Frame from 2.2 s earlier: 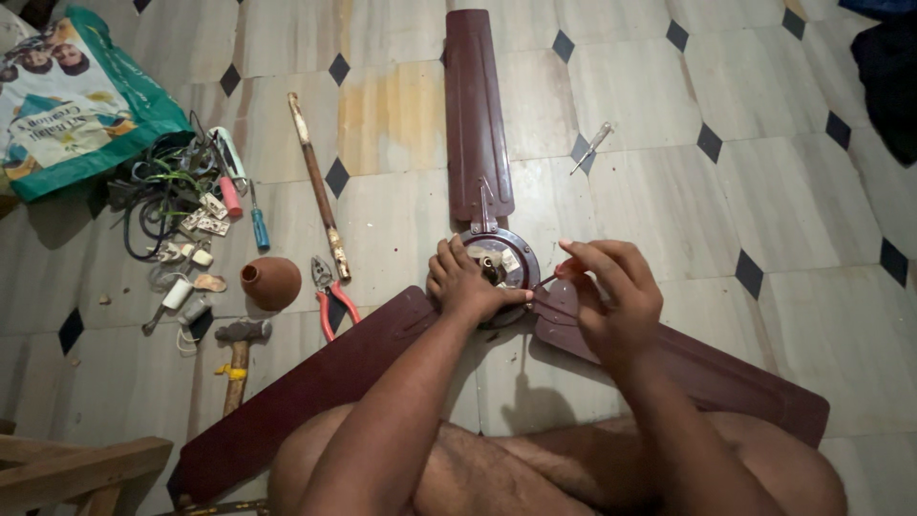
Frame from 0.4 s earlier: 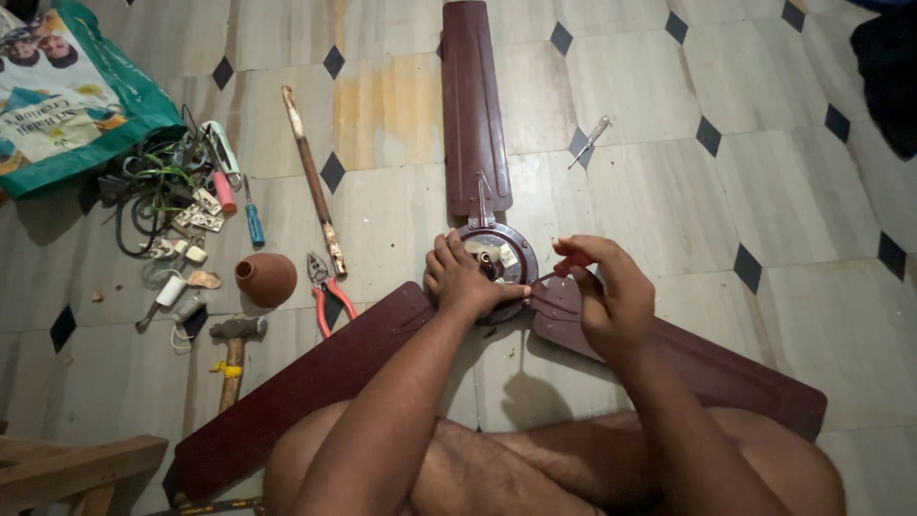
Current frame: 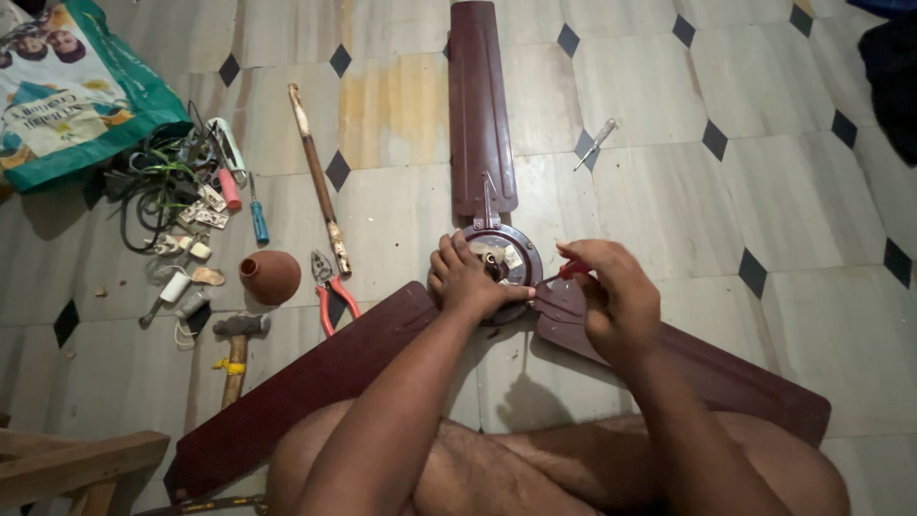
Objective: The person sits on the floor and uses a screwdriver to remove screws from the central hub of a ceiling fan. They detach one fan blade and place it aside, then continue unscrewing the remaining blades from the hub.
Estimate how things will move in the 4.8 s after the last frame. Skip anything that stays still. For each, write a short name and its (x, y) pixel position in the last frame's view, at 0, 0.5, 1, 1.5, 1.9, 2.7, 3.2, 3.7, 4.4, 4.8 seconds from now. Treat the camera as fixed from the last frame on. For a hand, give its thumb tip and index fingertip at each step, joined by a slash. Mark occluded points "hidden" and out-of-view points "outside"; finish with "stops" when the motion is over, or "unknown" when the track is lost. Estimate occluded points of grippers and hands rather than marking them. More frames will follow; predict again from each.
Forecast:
right hand: (576, 274)/(565, 245) (585, 261)/(580, 241) (585, 263)/(579, 242) (570, 266)/(575, 248) (578, 263)/(572, 245) (580, 263)/(569, 239) (571, 264)/(563, 242) (559, 275)/(571, 235) (572, 275)/(572, 261) (582, 256)/(582, 239)

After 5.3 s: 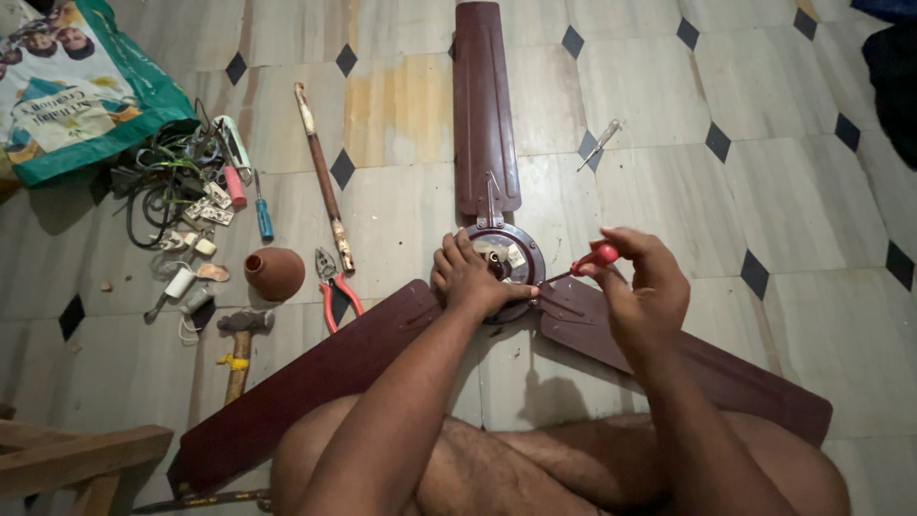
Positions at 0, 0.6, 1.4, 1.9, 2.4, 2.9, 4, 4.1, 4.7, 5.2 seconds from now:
red-handled screwdriver: (577, 267) (579, 262) (587, 252) (609, 295) (653, 337) (626, 338) (556, 393) (549, 406) stops
left hand: (535, 294)/(454, 230) (535, 295)/(456, 229) (536, 285)/(455, 221) (527, 294)/(457, 228) (508, 316)/(487, 293) (507, 383)/(494, 350) (496, 364)/(478, 349) (512, 359)/(499, 337) (521, 355)/(510, 334) (526, 351)/(504, 337)
right hand: (588, 265)/(602, 234) (600, 264)/(593, 234) (595, 255)/(598, 230) (651, 281)/(657, 270) (705, 322)/(713, 308) (682, 326)/(687, 317) (575, 390)/(594, 372) (572, 362)/(581, 353) (539, 292)/(554, 285) (537, 294)/(543, 285)

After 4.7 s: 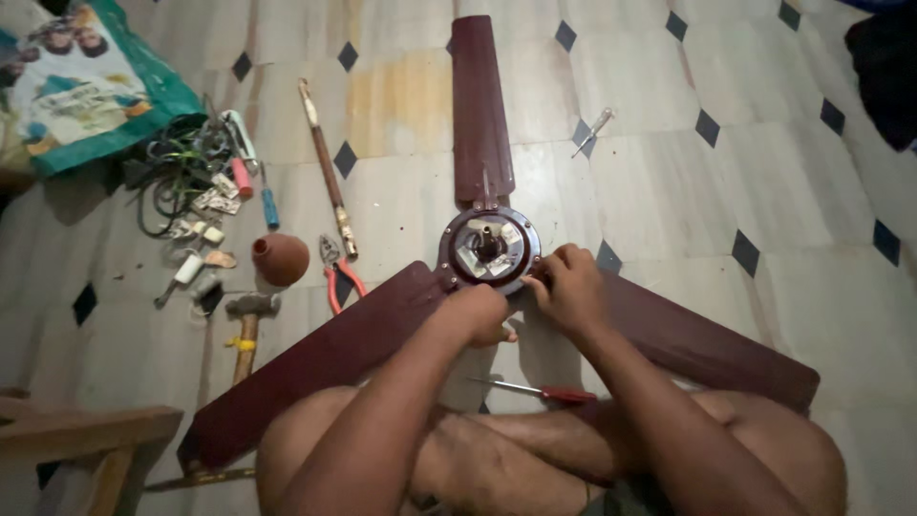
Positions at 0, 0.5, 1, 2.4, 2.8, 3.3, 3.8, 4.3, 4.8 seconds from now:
left hand: (513, 343)/(502, 323) (517, 338)/(496, 325) (515, 340)/(493, 323) (513, 343)/(492, 325) (492, 326)/(480, 312) (476, 329)/(463, 317) (488, 330)/(473, 318) (500, 319)/(527, 279) (510, 308)/(524, 283)
right hand: (529, 280)/(543, 273) (527, 282)/(532, 272) (533, 281)/(531, 265) (535, 283)/(528, 271) (524, 289)/(524, 281) (554, 281)/(557, 273) (564, 267)/(571, 260) (536, 330)/(545, 267) (533, 312)/(546, 272)

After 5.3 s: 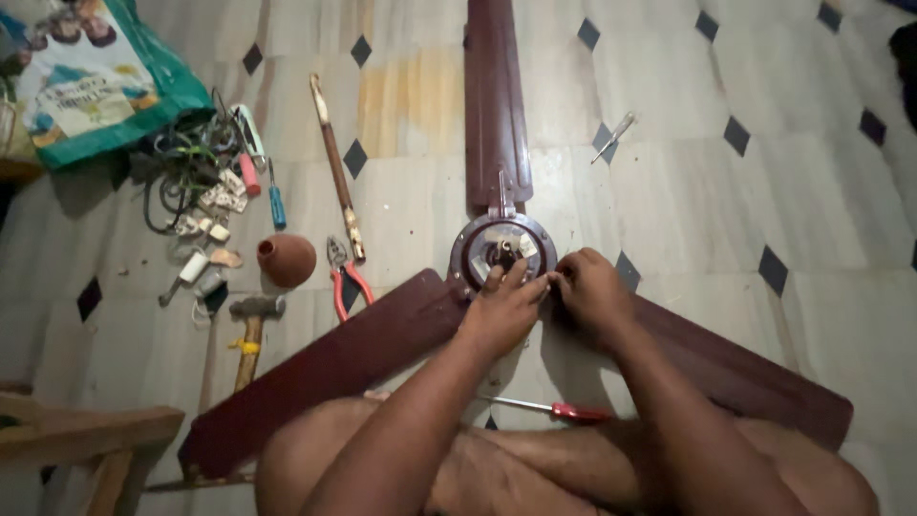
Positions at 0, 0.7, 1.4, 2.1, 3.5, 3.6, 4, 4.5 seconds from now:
maroon fan blade: (704, 357) (704, 357) (704, 357) (704, 357) (704, 357) (704, 357) (704, 357) (690, 375)
left hand: (526, 310)/(540, 290) (521, 314)/(532, 301) (524, 310)/(540, 292) (526, 305)/(547, 274) (533, 318)/(526, 318) (542, 321)/(530, 333) (569, 338)/(552, 352) (570, 333)/(566, 340)
right hand: (554, 275)/(561, 271) (563, 281)/(550, 261) (565, 275)/(564, 262) (606, 283)/(598, 278) (651, 288)/(640, 283) (646, 290)/(639, 281) (632, 293)/(635, 282) (640, 307)/(655, 318)

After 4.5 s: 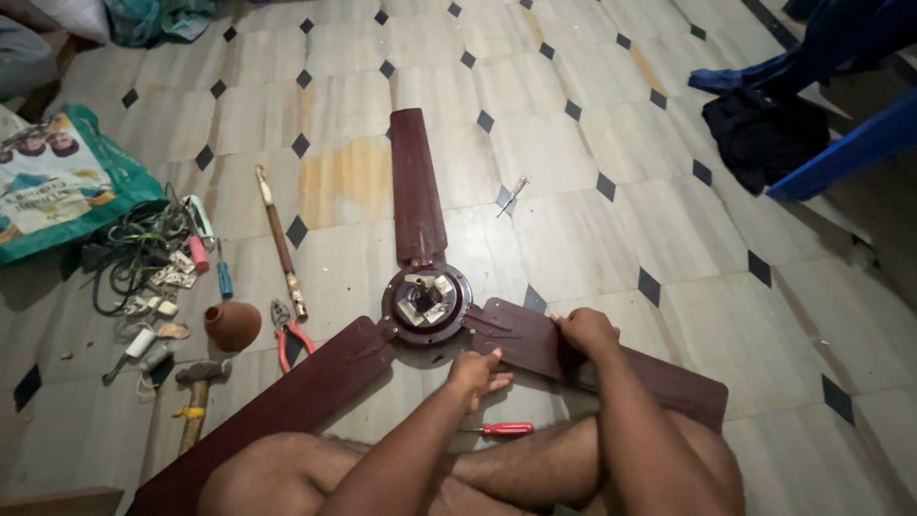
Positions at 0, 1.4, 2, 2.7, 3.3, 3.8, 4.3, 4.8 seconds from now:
maroon fan blade: (595, 364) (608, 185) (596, 221) (604, 219) (599, 227) (606, 215) stops
left hand: (498, 348)/(498, 358) (578, 182)/(580, 186) (571, 204)/(573, 212) (573, 206)/(564, 200) (585, 252)/(579, 234) (510, 278)/(509, 264) (431, 294)/(428, 285) (463, 320)/(449, 317)
right hand: (551, 316)/(567, 327) (645, 209)/(633, 214) (609, 237)/(622, 230) (616, 238)/(628, 229) (610, 240)/(621, 234) (588, 251)/(592, 243) (560, 275)/(553, 271) (503, 297)/(507, 302)

